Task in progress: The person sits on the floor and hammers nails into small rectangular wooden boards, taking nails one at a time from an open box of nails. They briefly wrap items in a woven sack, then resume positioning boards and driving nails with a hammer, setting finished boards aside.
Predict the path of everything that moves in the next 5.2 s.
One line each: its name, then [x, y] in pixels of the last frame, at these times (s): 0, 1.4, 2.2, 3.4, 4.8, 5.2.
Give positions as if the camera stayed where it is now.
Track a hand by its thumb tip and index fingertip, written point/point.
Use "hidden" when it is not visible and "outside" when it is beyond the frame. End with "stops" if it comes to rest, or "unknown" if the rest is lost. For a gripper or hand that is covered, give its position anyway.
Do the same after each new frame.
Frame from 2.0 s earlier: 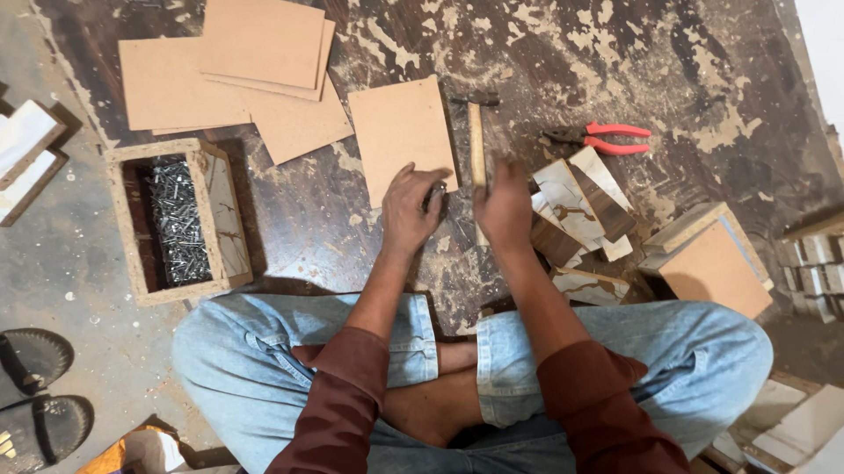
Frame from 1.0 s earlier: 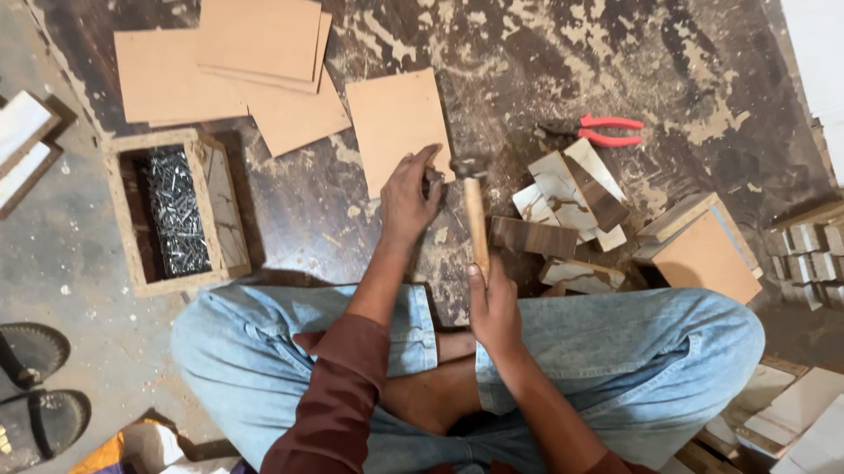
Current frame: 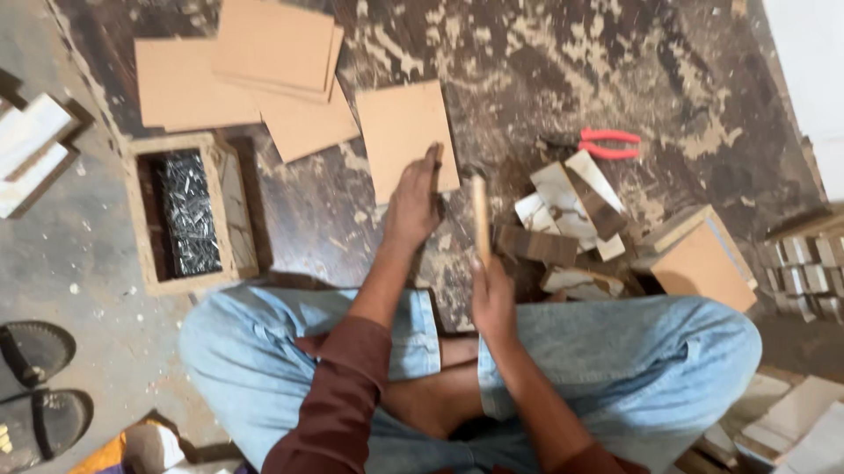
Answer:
wooden-handled hammer: [481, 221] [463, 212] [455, 214] [437, 228] [434, 235] [441, 218]
left hand: [430, 199]/[434, 143] [191, 213]/[193, 211] [214, 198]/[192, 184] [392, 202]/[387, 172] [376, 203]/[381, 186] [375, 202]/[380, 186]
right hand: [474, 267]/[476, 269] [466, 251]/[469, 264] [458, 254]/[458, 266] [448, 267]/[454, 269] stops

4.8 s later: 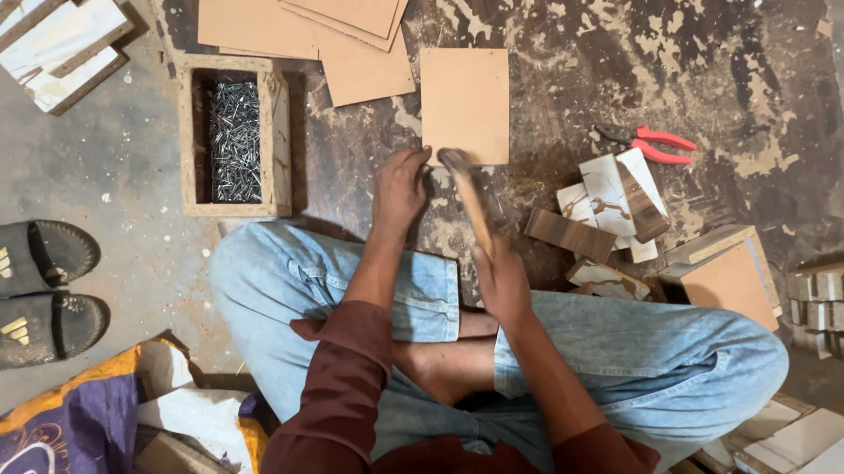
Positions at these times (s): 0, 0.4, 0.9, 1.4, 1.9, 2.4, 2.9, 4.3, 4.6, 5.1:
wooden-handled hammer: [473, 208] [482, 194] [477, 195] [542, 156] [526, 141] stops
tan board box with white marbled sides: [466, 107] [465, 105] [465, 104] [464, 103] [461, 156] [463, 156] [472, 156] [434, 174] stops
small white marbled wood strip: [608, 195] [608, 195] [608, 195] [608, 195] [608, 195] [606, 187] [545, 171] hidden hidden hidden
left hand: [419, 167]/[428, 150] [418, 165]/[427, 150] [421, 163]/[418, 137] [434, 170]/[437, 154] [420, 169]/[419, 153] [419, 160]/[408, 130] [481, 185]/[502, 128] [486, 201]/[496, 145] stops
right hand: [481, 246]/[485, 242] [480, 242]/[484, 240] [480, 238]/[488, 239] [528, 192]/[540, 183] [499, 193]/[504, 159] [585, 184]/[605, 155] [526, 172]/[547, 153] [469, 195]/[484, 158] [461, 194]/[469, 170] [466, 187]/[487, 146]

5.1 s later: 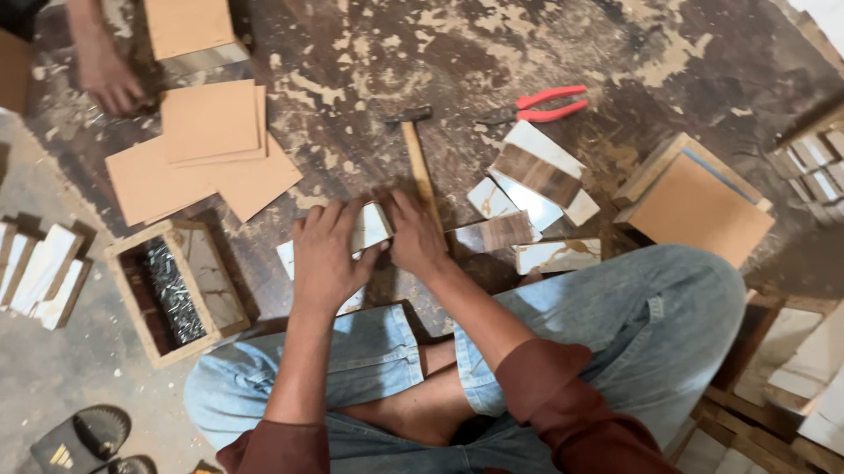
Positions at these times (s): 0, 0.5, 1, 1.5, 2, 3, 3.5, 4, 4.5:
wooden-handled hammer: [419, 166] [419, 166] [419, 166] [419, 166] [419, 166] [419, 166] [443, 167] [448, 226] [438, 263]
tan board box with white marbled sides: [336, 242] [337, 241] [341, 232] [355, 217] [361, 212] [340, 235] stops
left hand: [385, 247]/[361, 197] [385, 245]/[360, 196] [386, 239]/[361, 193] [242, 228]/[203, 209] [166, 259]/[162, 262] [376, 225]/[377, 214] [381, 224]/[369, 200] [382, 221]/[366, 191] [384, 224]/[361, 186]
right hand: [383, 232]/[378, 190] [378, 228]/[371, 197] [395, 222]/[382, 182] [401, 222]/[387, 196] [407, 217]/[397, 191] [408, 236]/[394, 183] [444, 198]/[443, 181] [474, 284]/[473, 266] [470, 321]/[471, 272]

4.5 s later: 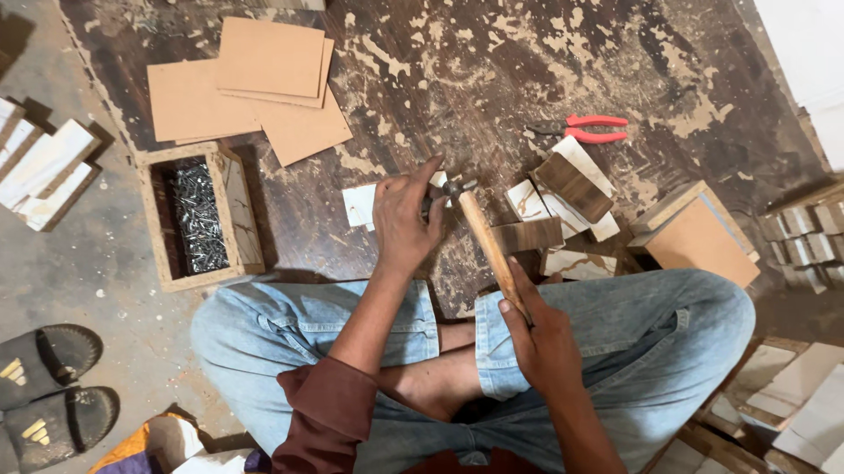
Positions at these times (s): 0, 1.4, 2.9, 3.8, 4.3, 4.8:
wooden-handled hammer: [489, 244] [470, 128] [470, 128] [470, 128] [470, 128] [467, 138]
tan board box with white marbled sides: [396, 199] [388, 193] [357, 171] [359, 167] [357, 169] [365, 161]
left hand: [440, 198]/[436, 156] [437, 210]/[426, 153] [408, 178]/[395, 125] stops
right hand: [506, 304]/[515, 259] [422, 199]/[422, 165] [391, 178]/[393, 145] [400, 160]/[401, 131] [393, 163]/[398, 129] [470, 166]/[481, 149]

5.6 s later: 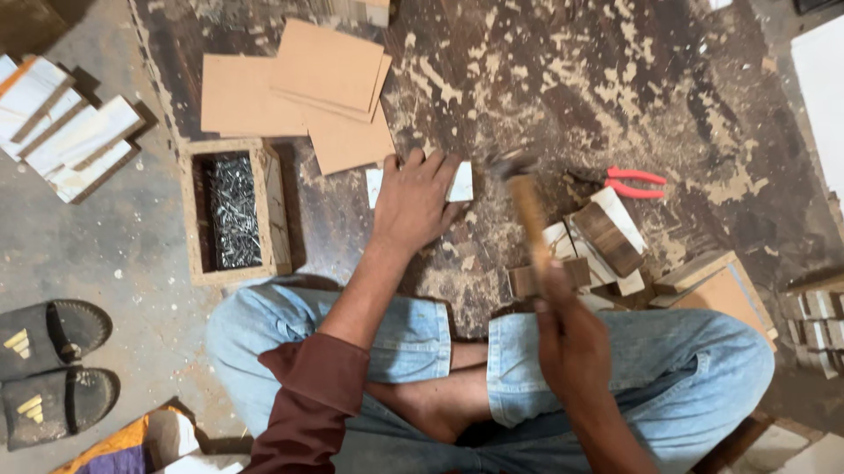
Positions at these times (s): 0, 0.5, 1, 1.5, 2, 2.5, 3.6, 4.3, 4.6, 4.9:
wooden-handled hammer: [533, 226] [512, 235] [568, 238] [532, 225] [515, 235] [520, 157] stops
tan board box with white marbled sides: [419, 184] [422, 185] [425, 184] [427, 182] [429, 184] [473, 183] [476, 206] [462, 201] [460, 195] [457, 196]
small white marbled wood strip: hidden hidden hidden hidden hidden [402, 183] [429, 214] [414, 213] stops
left hand: [463, 202]/[455, 154] [466, 205]/[459, 157] [465, 202]/[462, 155] [469, 201]/[465, 153] [469, 204]/[467, 155] [429, 208]/[407, 153] [450, 225]/[425, 175] [358, 217]/[342, 177] [245, 208]/[250, 210] [246, 202]/[243, 194]
right hand: [538, 306]/[549, 265] [535, 304]/[545, 264] [547, 307]/[571, 275] [541, 300]/[547, 262] [538, 305]/[550, 263] [508, 220]/[537, 157] [440, 227]/[441, 181] [437, 230]/[439, 183] [437, 226]/[437, 185] [431, 227]/[431, 181]

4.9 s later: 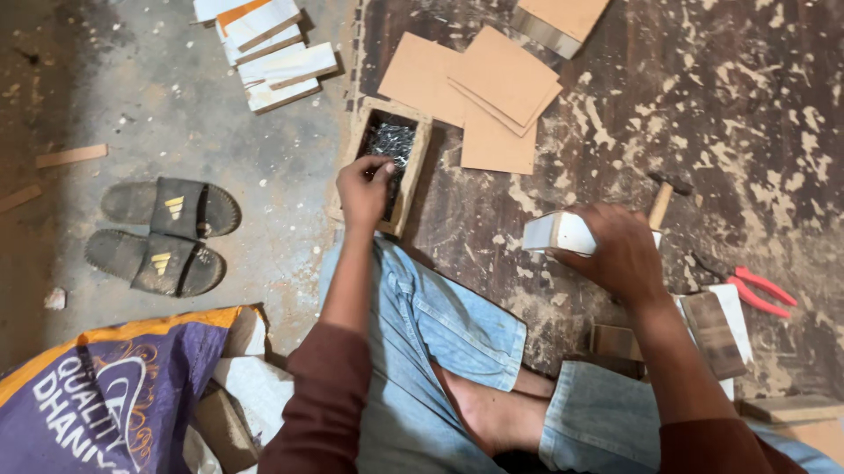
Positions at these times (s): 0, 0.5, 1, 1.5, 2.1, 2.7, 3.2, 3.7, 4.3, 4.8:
small metal nail: [390, 167] [511, 231] [541, 222] [559, 234] [562, 231] hidden hidden hidden hidden hidden
left hand: [391, 169]/[391, 162] [507, 231]/[514, 228] [530, 228]/[544, 222] [553, 236]/[562, 227] [558, 238]/[566, 214] [556, 236]/[565, 205] [556, 228]/[563, 199] stops
right hand: [552, 255]/[571, 213] [550, 258]/[573, 215] [549, 258]/[573, 215] [552, 255]/[573, 216] [554, 257]/[573, 214] [561, 256]/[584, 210] [628, 248]/[654, 235] [657, 241]/[670, 222] [663, 343]/[665, 307] [644, 341]/[648, 299]

